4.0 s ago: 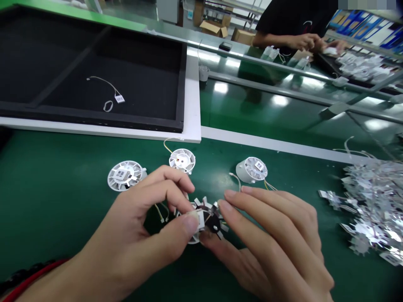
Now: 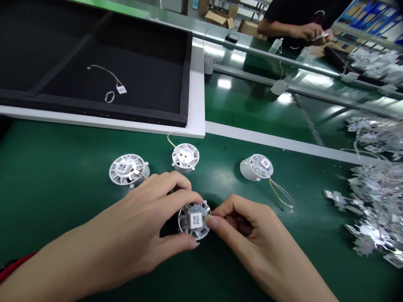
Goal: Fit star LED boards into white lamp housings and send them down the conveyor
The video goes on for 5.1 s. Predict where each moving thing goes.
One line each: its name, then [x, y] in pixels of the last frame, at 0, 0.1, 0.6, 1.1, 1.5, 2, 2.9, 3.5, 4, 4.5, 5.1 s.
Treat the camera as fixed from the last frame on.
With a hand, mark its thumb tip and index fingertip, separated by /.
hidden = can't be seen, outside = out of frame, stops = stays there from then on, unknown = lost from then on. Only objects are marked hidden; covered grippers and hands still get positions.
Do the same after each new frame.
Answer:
white lamp housing with LED board: [128, 170] [128, 170] [128, 170] [128, 170] [128, 170] [128, 170] [141, 181] [141, 171] [134, 168] [128, 166] [128, 166]
white lamp housing: [186, 158] [186, 158] [186, 158] [186, 158] [186, 158] [186, 158] [186, 158] [203, 170] [207, 171] [193, 198] [187, 203]
white lamp housing: [193, 220] [194, 220] [195, 217] [195, 215] [195, 214] [197, 217] [234, 175] [240, 173] stops
star LED board: [196, 220] [196, 220] [196, 217] [196, 215] [195, 214] [199, 207] [237, 173] [244, 171] stops
left hand: [188, 229]/[201, 211] [189, 231]/[200, 211] [190, 227]/[201, 210] [194, 225]/[210, 208] [200, 233]/[209, 211] [200, 237]/[192, 200] [168, 171]/[172, 174] [189, 214]/[193, 226] [174, 180]/[180, 171] [185, 209]/[204, 196] [191, 214]/[199, 199]
right hand: [206, 216]/[213, 236] [206, 214]/[213, 234] [213, 211]/[211, 222] [219, 218]/[213, 240] [219, 218]/[211, 234] [224, 214]/[214, 220] [263, 180]/[251, 178] [231, 200]/[222, 198] [205, 212]/[191, 190] [201, 243]/[225, 268] [212, 207]/[200, 212]

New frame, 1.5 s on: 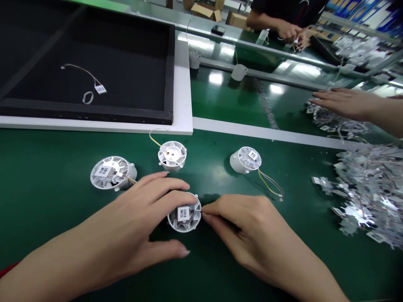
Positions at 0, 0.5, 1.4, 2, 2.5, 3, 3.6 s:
white lamp housing with LED board: [112, 174] [112, 174] [125, 184] [122, 174] [115, 172] [109, 170] [109, 170]
white lamp housing: [173, 156] [173, 156] [173, 156] [189, 168] [194, 168] [181, 196] [176, 202]
white lamp housing: [184, 212] [184, 216] [222, 170] [228, 167] stops
star LED board: [184, 212] [186, 205] [224, 167] [231, 165] stops
left hand: [189, 231]/[198, 208] [186, 235]/[180, 199] [151, 172]/[156, 175] [171, 214]/[179, 225] [158, 181]/[167, 170] [171, 208]/[190, 194] [178, 213]/[187, 197]
right hand: [208, 214]/[201, 230] [210, 210]/[201, 216] [249, 172]/[238, 171] [216, 195]/[208, 194] [190, 210]/[177, 189] [186, 241]/[212, 263] [200, 204]/[190, 210]

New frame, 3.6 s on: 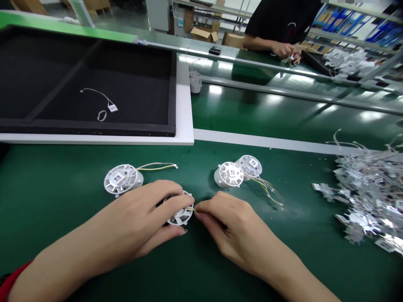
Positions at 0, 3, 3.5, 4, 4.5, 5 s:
white lamp housing: [179, 209] [178, 220] stops
star LED board: hidden [176, 197] [173, 214] [185, 220] [198, 226] [197, 236]
left hand: [181, 218]/[190, 203] [177, 212]/[177, 167] [156, 198]/[182, 194] unknown

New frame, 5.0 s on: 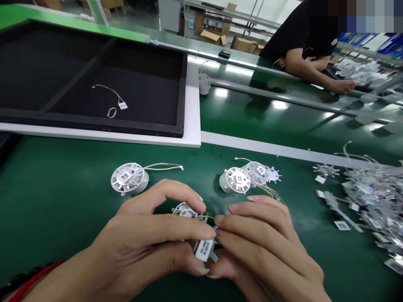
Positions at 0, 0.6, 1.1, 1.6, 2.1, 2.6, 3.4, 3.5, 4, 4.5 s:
white lamp housing: [185, 215] [185, 215] [185, 215] [185, 215] [185, 215] [185, 215] [185, 215] [185, 215] [185, 215] [183, 226]
star LED board: [207, 244] [204, 242] [202, 246] [202, 234] [200, 242] [195, 235] [199, 229] [197, 224] stops
left hand: [196, 245]/[211, 242] [204, 249]/[213, 232] [207, 252]/[212, 228] [203, 233]/[209, 219] [202, 234]/[210, 226] [199, 223]/[203, 225] [205, 225]/[204, 216] [203, 222]/[200, 210] [199, 232]/[200, 206] [207, 241]/[203, 212]
right hand: [210, 252]/[214, 242] [212, 255]/[213, 242] [196, 266]/[205, 252] [199, 253]/[193, 254] [215, 241]/[215, 255] unknown

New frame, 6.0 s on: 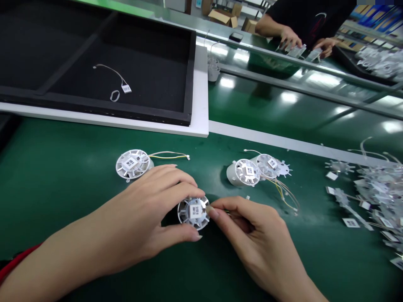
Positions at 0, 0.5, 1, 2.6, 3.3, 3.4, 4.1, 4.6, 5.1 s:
white lamp housing with LED board: [134, 165] [134, 165] [134, 165] hidden [196, 177] [196, 175] [199, 174] [242, 40] [243, 37]
white lamp housing: [193, 211] [193, 211] [193, 211] [196, 199] [188, 210] [186, 210] [184, 201] [221, 74] [235, 47]
white lamp housing with LED board: [266, 166] [266, 166] [266, 166] [263, 166] [232, 182] [230, 180] [221, 174] [264, 48] [253, 40]
white lamp housing: [243, 173] [243, 173] [243, 173] [241, 175] [218, 201] [216, 201] [214, 198] [257, 72] [250, 51]
star LED board: [247, 171] [247, 171] [247, 171] [242, 173] [217, 199] [215, 200] [214, 196] [258, 71] [251, 48]
star LED board: [196, 211] [194, 210] [194, 210] [197, 198] [188, 208] [186, 209] [184, 200] [220, 74] [234, 47]
left hand: [195, 224]/[202, 203] [193, 222]/[200, 204] [189, 217]/[204, 206] unknown
right hand: [211, 208]/[202, 216] [213, 206]/[204, 212] [221, 209]/[209, 216] [242, 185]/[255, 156] [215, 216]/[219, 166] [212, 219]/[211, 170] [202, 226]/[204, 166] [238, 104]/[247, 42] [242, 63]/[244, 38]

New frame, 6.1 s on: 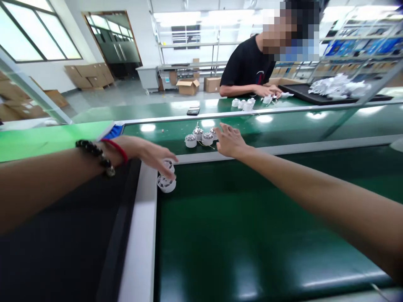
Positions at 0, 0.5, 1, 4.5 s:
white lamp housing: [166, 168] [192, 202] hidden hidden
white lamp housing: [166, 182] [204, 212] hidden hidden
left hand: [170, 170]/[175, 160] [192, 217]/[195, 202] unknown
right hand: [212, 144]/[211, 130] [216, 178]/[215, 165] unknown

